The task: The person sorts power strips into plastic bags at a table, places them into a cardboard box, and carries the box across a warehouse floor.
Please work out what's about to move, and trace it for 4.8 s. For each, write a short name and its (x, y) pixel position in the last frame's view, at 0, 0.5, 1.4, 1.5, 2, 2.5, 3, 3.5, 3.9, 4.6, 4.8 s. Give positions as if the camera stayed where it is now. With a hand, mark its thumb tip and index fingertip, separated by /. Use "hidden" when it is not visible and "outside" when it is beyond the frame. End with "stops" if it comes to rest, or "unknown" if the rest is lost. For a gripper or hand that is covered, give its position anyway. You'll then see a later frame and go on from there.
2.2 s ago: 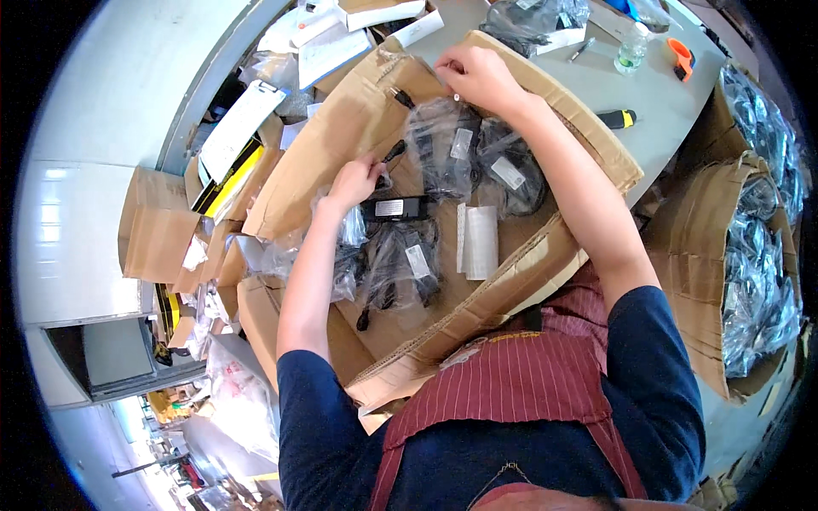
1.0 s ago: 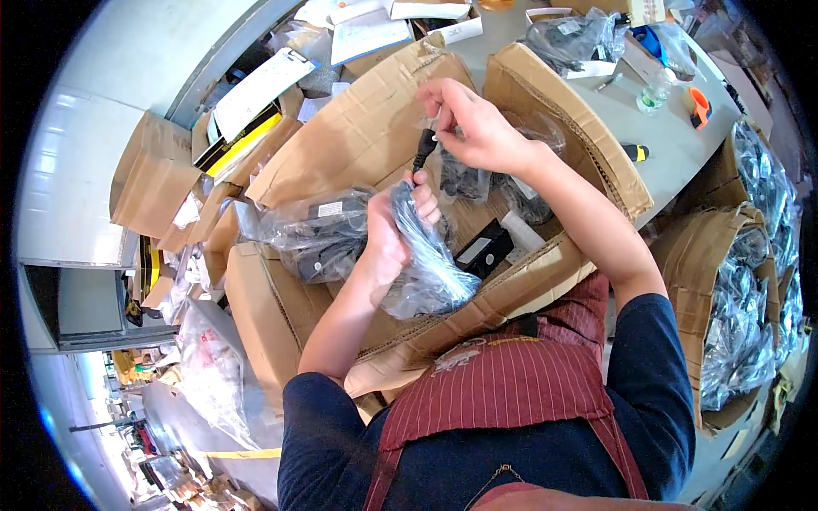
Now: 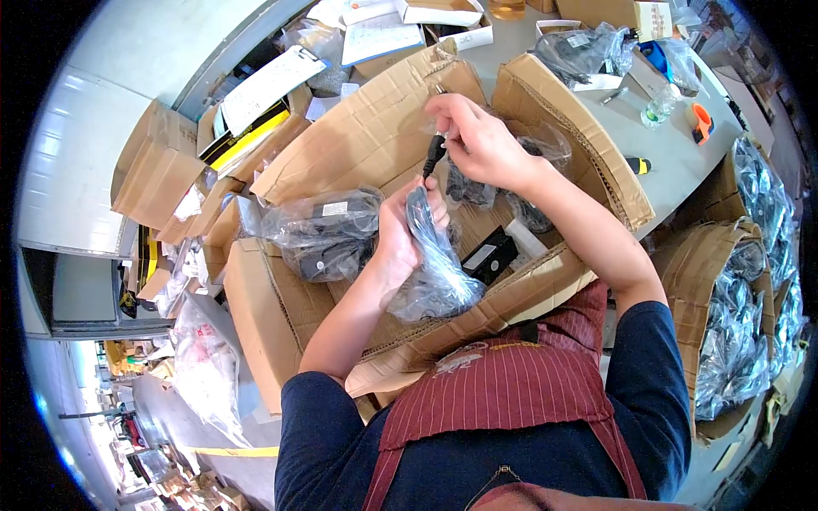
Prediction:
black power strip with cord: (489, 255) (490, 256) (487, 259) (488, 260) (443, 205) (407, 179) (417, 173) (385, 177) (357, 166) (351, 170) (366, 169)
clear plastic bag: (435, 271) (435, 272) (429, 272) (429, 271) (358, 237) (365, 237) (417, 252) (395, 245) (401, 212) (403, 222) (407, 221)
left hand: (417, 176)/(429, 185) (424, 180)/(434, 187) (420, 184)/(425, 192) (420, 184)/(425, 193) (277, 181)/(280, 184) (286, 166)/(301, 171) (398, 161)/(417, 156) (360, 159)/(382, 162) (310, 162)/(327, 152) (298, 172)/(316, 160) (322, 173)/(329, 152)
right hand: (457, 138)/(433, 109) (456, 144)/(430, 118) (446, 131)/(436, 131) (444, 139)/(435, 139) (461, 140)/(454, 142) (418, 184)/(401, 161) (410, 182)/(419, 148) (423, 246)/(386, 222) (424, 208)/(417, 198) (443, 218)/(429, 209) (451, 204)/(436, 197)

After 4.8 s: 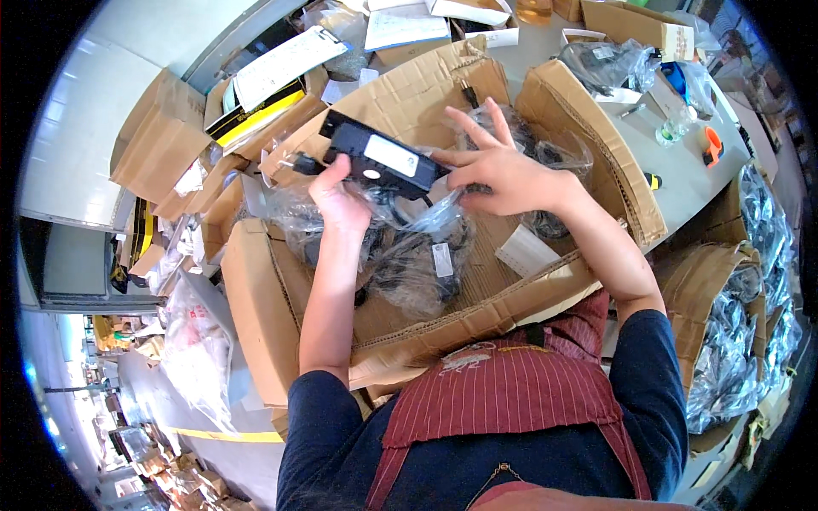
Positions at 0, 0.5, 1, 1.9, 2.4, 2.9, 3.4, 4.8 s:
black power strip with cord: (383, 157) (435, 178) (451, 186) (486, 186) (491, 183) (496, 176) (481, 112) (481, 112)
clear plastic bag: (422, 215) (469, 224) (477, 224) (479, 194) (478, 186) (482, 153) (486, 96) (486, 96)
white sticker sheet: (525, 252) (525, 252) (525, 252) (525, 252) (525, 252) (525, 252) (525, 252) (457, 122)
left hand: (342, 156)/(349, 136) (440, 184)/(430, 168) (457, 197)/(449, 171) (418, 207)/(420, 180) (427, 190)/(425, 171) (412, 153)/(416, 99) (466, 115)/(472, 98) (421, 191)/(408, 140)
right hand: (472, 201)/(458, 193) (492, 190)/(490, 182) (502, 189)/(474, 172) (493, 150)/(483, 143) (497, 142)/(491, 135) (542, 87)/(541, 77) (597, 64)/(594, 57) (495, 120)/(480, 102)

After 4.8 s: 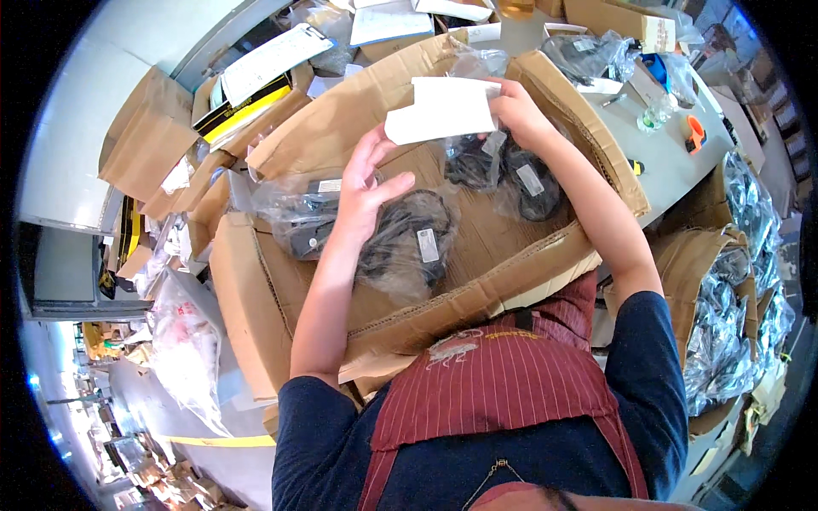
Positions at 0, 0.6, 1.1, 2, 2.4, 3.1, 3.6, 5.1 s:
white sticker sheet: (442, 110) (447, 175) (448, 186) (459, 199) (457, 198) (448, 194) (442, 190) (419, 160)
left hand: (407, 173)/(395, 125) (408, 163)/(400, 142) (421, 167)/(416, 166) (435, 173)/(438, 167) (433, 171)/(438, 167) (432, 173)/(432, 165) (426, 169)/(424, 159) (382, 160)/(386, 150)
right hand: (480, 107)/(465, 91) (441, 169)/(430, 141) (444, 159)/(432, 145) (445, 165)/(441, 155) (446, 162)/(442, 154) (447, 165)/(443, 155) (447, 164)/(437, 151) (442, 144)/(439, 143)

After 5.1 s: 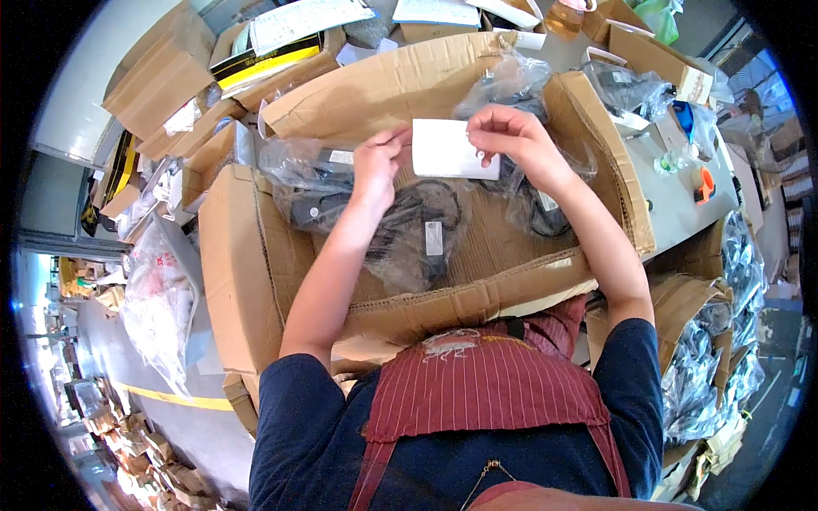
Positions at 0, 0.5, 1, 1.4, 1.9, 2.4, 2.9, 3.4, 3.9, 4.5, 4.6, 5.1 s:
white sticker sheet: (454, 149) (464, 163) stops
bagged black power strip: (415, 234) (415, 234) (420, 240) (450, 228) (457, 237) (449, 222) (459, 237) (457, 234) (443, 237) (419, 243) stops
left hand: (404, 141)/(409, 131) (413, 204)/(419, 206) (355, 257)/(377, 258) (408, 196)/(412, 188) (440, 185)/(444, 172) (442, 165)/(449, 173) (437, 157)/(453, 185) (442, 163)/(455, 176) (454, 173)/(457, 164) (439, 179)/(451, 154) stops
right hand: (477, 138)/(474, 136) (479, 130)/(476, 133) (484, 125)/(481, 127) (500, 108)/(493, 110) (489, 128)/(484, 134) (489, 134)/(484, 138) (474, 142)/(471, 142) (492, 122)/(489, 124) (482, 136)/(480, 137) (483, 144)/(482, 148) (479, 149)/(478, 153) (477, 156)/(480, 156)

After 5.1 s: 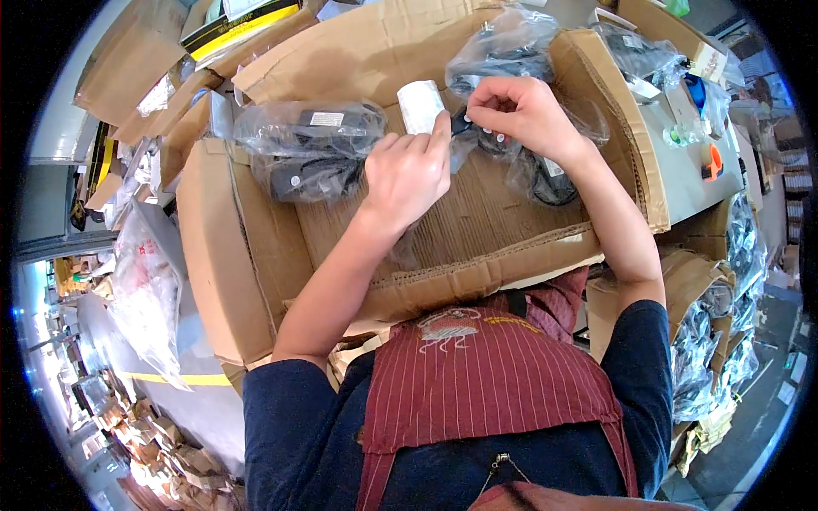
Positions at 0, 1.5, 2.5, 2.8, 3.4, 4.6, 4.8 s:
bagged black power strip: (412, 217) (454, 209) stops
bagged black power strip: (311, 178) (323, 175) (328, 222) (345, 199) (343, 196) (363, 190) (360, 196)
left hand: (436, 144)/(447, 115) (299, 133)/(286, 140) (287, 175)/(294, 201) (317, 181)/(294, 204) (275, 154)/(282, 152) (311, 180)/(306, 157) (328, 170)/(310, 152)
right hand: (474, 115)/(478, 115) (515, 63)/(528, 79) (507, 64)/(525, 73) (509, 63)/(524, 72) (523, 47)/(527, 54) stops

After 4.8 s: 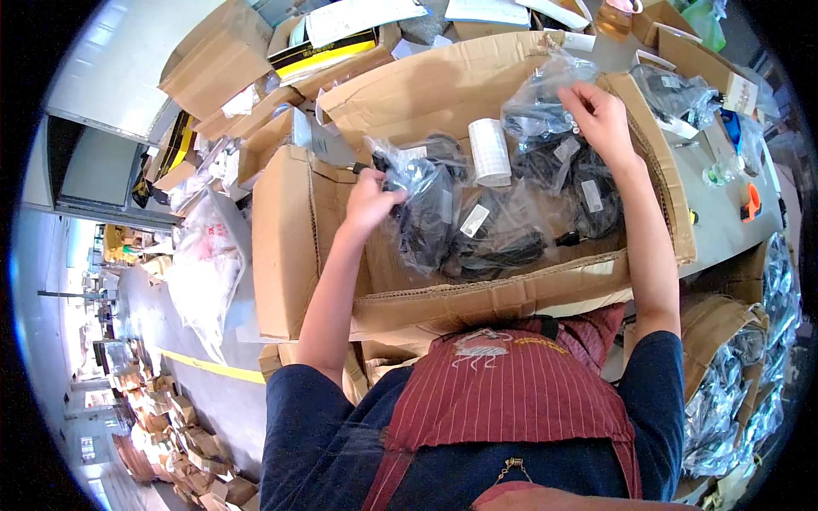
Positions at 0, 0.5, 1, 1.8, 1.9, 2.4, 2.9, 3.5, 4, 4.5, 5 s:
bagged black power strip: (424, 215) (433, 251) (431, 245) (395, 282) (399, 275) (458, 263) (521, 254) (522, 245) (527, 210) (519, 198) (517, 200)
bagged black power strip: (432, 158) (432, 158) (422, 173) (461, 170) stops
left hand: (399, 190)/(385, 173) (391, 229)/(381, 209) (389, 204)/(399, 202) (385, 238)/(403, 247) (372, 207)/(394, 213) (422, 173)/(451, 170) (502, 173)/(509, 172) (478, 189)/(515, 227) (506, 162)/(519, 155) (522, 157)/(515, 147) (525, 156)/(520, 150)
right hand: (564, 93)/(573, 99) (565, 91)/(573, 98) (568, 93)/(576, 98) (576, 89)/(578, 95) (571, 90)/(571, 98) (556, 109)/(551, 94) (544, 132)/(544, 104) (564, 115)/(561, 97) (574, 106)/(571, 91) (555, 130)/(556, 107) (541, 145)/(538, 118)

